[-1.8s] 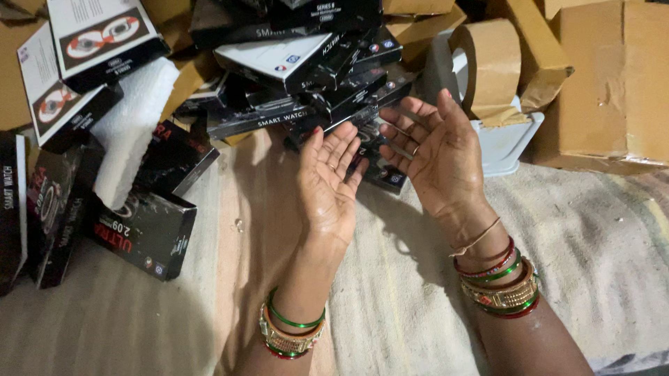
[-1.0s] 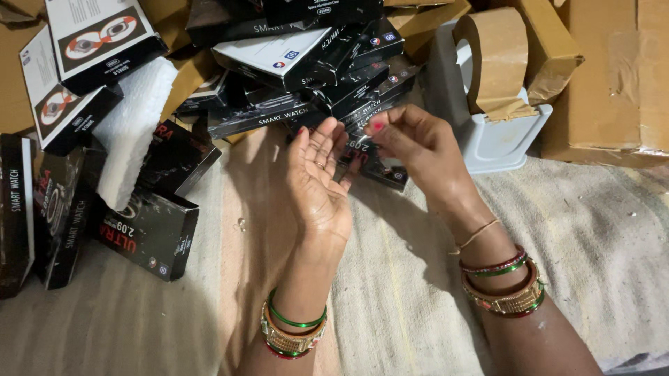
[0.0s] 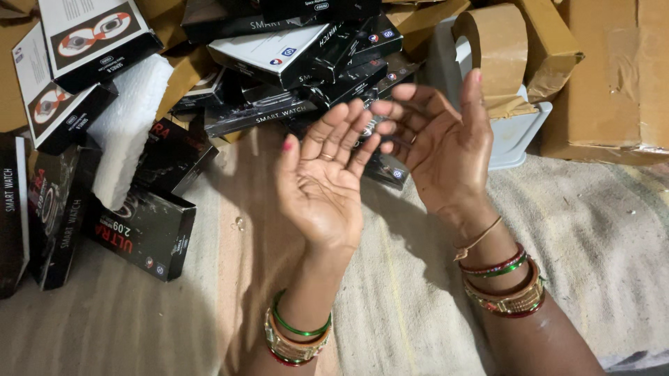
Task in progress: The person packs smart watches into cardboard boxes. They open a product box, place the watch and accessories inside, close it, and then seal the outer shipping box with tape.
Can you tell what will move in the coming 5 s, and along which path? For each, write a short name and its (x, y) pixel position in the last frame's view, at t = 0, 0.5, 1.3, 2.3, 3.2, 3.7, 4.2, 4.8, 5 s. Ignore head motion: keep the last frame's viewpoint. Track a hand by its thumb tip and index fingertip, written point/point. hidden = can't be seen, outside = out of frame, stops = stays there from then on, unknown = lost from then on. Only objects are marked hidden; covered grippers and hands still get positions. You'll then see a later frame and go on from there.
black smart watch box with white back: (385, 169) (385, 169) (358, 148) (415, 222) (426, 236) (436, 253) (424, 236) (411, 221) (406, 230)
large taped cardboard box: (619, 79) (619, 79) (619, 79) (619, 79) (619, 79) (619, 79) (619, 79) outside outside
left hand: (285, 143)/(340, 109) (404, 164)/(365, 94) (366, 138)/(280, 104) (351, 155)/(295, 104) (374, 197)/(411, 183) (387, 192)/(384, 179) (374, 181)/(360, 161) (359, 177)/(345, 158) (358, 177)/(343, 157)
right hand: (485, 77)/(399, 96) (437, 133)/(440, 64) (368, 191)/(381, 92) (440, 290)/(473, 197) (457, 344)/(449, 243) (517, 231)/(508, 186) (509, 271)/(531, 208) outside outside

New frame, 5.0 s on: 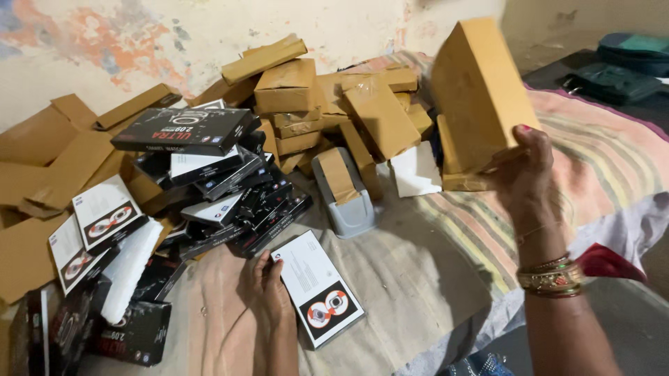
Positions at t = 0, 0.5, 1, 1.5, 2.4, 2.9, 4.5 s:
black smart watch box with white back: (317, 288) (321, 284) (325, 285) (322, 286) (268, 300) (272, 301) (294, 316)
large taped cardboard box: (483, 96) (446, 126) stops
white foam sheet: (131, 267) (131, 267) (131, 267) (131, 267) (131, 267) (89, 240) (5, 261)
black smart watch box with white back: (108, 212) (108, 212) (108, 212) (108, 212) (108, 212) (75, 217) outside
black smart watch box with white back: (73, 255) (73, 255) (73, 255) (73, 255) (73, 255) (50, 248) hidden
left hand: (278, 261)/(268, 250) (280, 259)/(270, 250) (291, 257)/(276, 246) (281, 253)/(266, 246) (179, 273)/(136, 268) (97, 253)/(47, 233) outside
right hand: (527, 127)/(513, 127) (431, 140)/(460, 94) (302, 137)/(304, 108) (203, 189)/(209, 190) (233, 291)/(232, 254) (242, 291)/(244, 261) (280, 303)/(289, 277)

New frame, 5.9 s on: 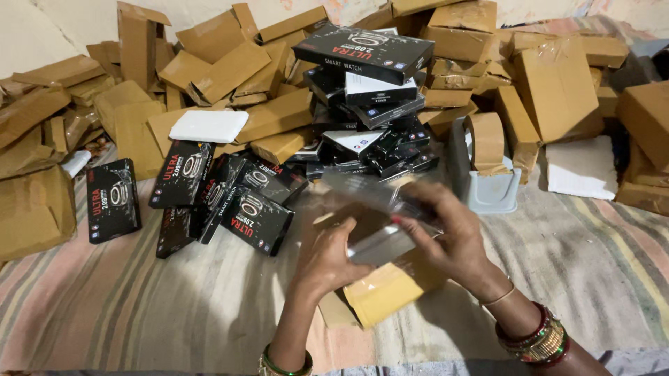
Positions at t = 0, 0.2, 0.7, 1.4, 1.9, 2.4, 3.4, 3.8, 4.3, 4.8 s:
black smart watch box with white back: (378, 217) (371, 234) (397, 236) (400, 262) (395, 252) (400, 242) (400, 242) (400, 242) hidden hidden
small yellow-brown shipping box: (385, 280) (386, 273) (390, 263) (389, 279) (385, 274) (386, 273) (393, 262) (387, 258) (384, 262) (395, 251)
left hand: (366, 269)/(351, 228) (381, 288)/(370, 222) (372, 298)/(333, 208) (372, 321)/(371, 266) (384, 301)/(381, 282) (341, 296)/(330, 279) (394, 267)/(372, 217) (375, 288)/(346, 240) (372, 274)/(360, 264) (475, 191)/(498, 127)
right hand: (401, 221)/(408, 191) (387, 247)/(377, 222) (411, 258)/(390, 242) (409, 300)/(389, 284) (424, 268)/(434, 260) (424, 252)/(428, 226) (428, 255)/(431, 230) (420, 198)/(423, 175) (412, 213)/(411, 198) (498, 157)/(512, 163)

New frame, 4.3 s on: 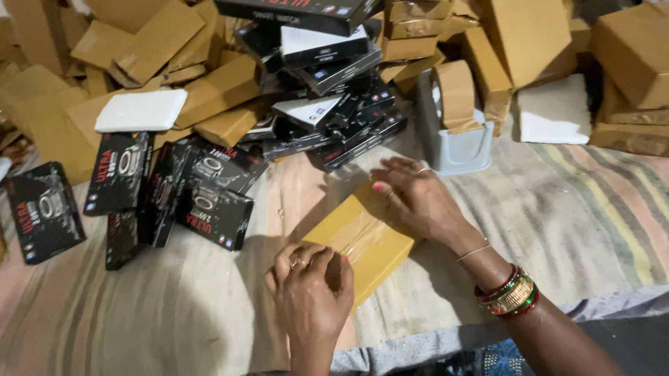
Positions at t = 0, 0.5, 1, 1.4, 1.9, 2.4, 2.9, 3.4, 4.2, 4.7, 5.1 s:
small yellow-brown shipping box: (361, 242) (371, 229) (371, 229) (371, 229) (374, 224) (370, 225) (369, 224) (363, 232) (367, 231) (371, 224) (368, 232)
strip of brown tape: hidden hidden (477, 124) (482, 135) (473, 133) (475, 138) (507, 150) (377, 223) stops
left hand: (346, 259)/(333, 249) (453, 155)/(473, 81) (442, 120)/(467, 86) (447, 154)/(459, 100) (399, 259)/(354, 206) (396, 265)/(355, 220) (394, 266)/(366, 229) (393, 270)/(365, 236) (395, 269)/(355, 243) (384, 289)/(322, 224) (392, 285)/(327, 224)
right hand: (385, 187)/(384, 171) (475, 116)/(490, 121) (480, 121)/(492, 124) (473, 149)/(485, 151) (476, 142)/(485, 138) (478, 143)/(487, 140) (511, 156)/(520, 156) (400, 220)/(405, 211) (401, 194)/(421, 136) (349, 284)/(337, 240) (348, 236)/(347, 191)

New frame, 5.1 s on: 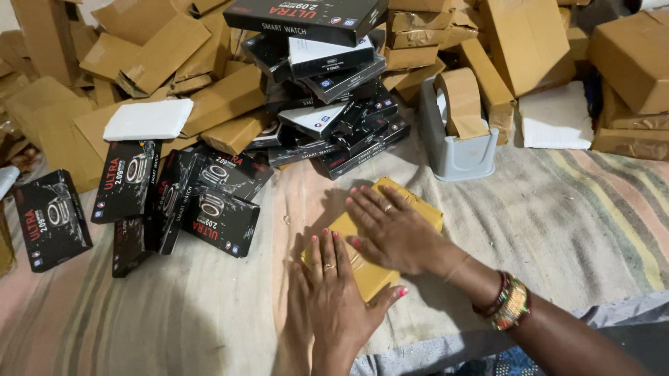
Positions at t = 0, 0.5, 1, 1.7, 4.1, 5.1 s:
small yellow-brown shipping box: (373, 238) (376, 251) (382, 246) (413, 252) hidden hidden
black Ultra smart watch box: (223, 221) (223, 221) (223, 221) (223, 221) (223, 221) (258, 232)
strip of brown tape: (385, 231) (385, 231) (403, 243) hidden hidden hidden
left hand: (399, 290)/(332, 231) (373, 237)/(318, 208) (392, 303)/(337, 221) (413, 282)/(386, 232) (361, 238)/(367, 243) (300, 258)/(265, 221)
right hand: (354, 242)/(351, 197) (369, 202)/(384, 159) (399, 185)/(409, 178) (449, 242)/(453, 237) (648, 95)/outside (399, 210)/(392, 193)

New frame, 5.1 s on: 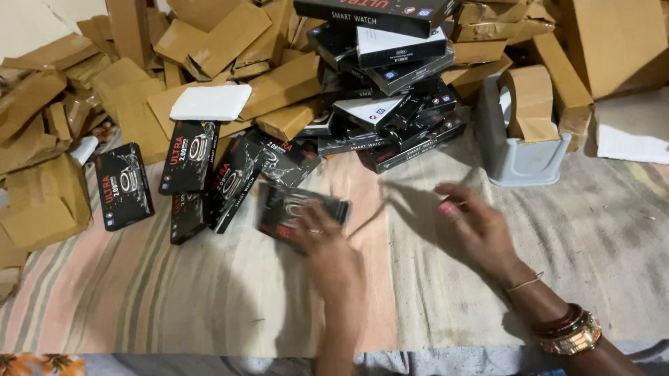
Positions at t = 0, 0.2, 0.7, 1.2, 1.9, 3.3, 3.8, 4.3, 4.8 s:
black Ultra smart watch box: (301, 215) (434, 214) (450, 213) (436, 213) (431, 212) (407, 218) (421, 214) (425, 219) (419, 220)
left hand: (338, 246)/(309, 206) (527, 343)/(484, 254) (402, 225)/(379, 199) (410, 235)/(396, 211) (417, 234)/(399, 207) (397, 232)/(387, 205) (415, 234)/(396, 199) (428, 244)/(402, 205) (387, 229)/(358, 189)
right hand: (447, 211)/(441, 193) (534, 183)/(533, 165) (465, 253)/(471, 196) (462, 245)/(459, 207) (448, 247)/(452, 208) (428, 241)/(430, 225) (446, 276)/(432, 213) (460, 257)/(430, 217) (459, 268)/(427, 215)

